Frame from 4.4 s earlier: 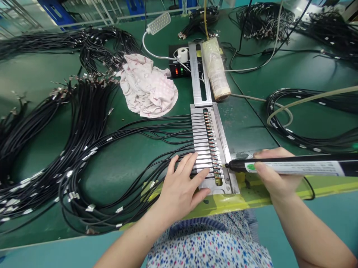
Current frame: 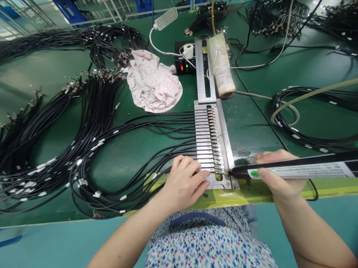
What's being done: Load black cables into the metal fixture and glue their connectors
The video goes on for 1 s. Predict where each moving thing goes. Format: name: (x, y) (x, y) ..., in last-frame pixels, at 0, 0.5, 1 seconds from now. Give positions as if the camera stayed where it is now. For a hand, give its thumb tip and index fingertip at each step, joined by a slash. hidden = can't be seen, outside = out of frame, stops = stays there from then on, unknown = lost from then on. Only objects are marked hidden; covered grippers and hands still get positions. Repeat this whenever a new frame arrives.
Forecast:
black glue dispenser pen with white label: (295, 168) (298, 141) (300, 116)
left hand: (208, 180)/(209, 175) (208, 180)/(209, 175) (154, 113)/(153, 106)

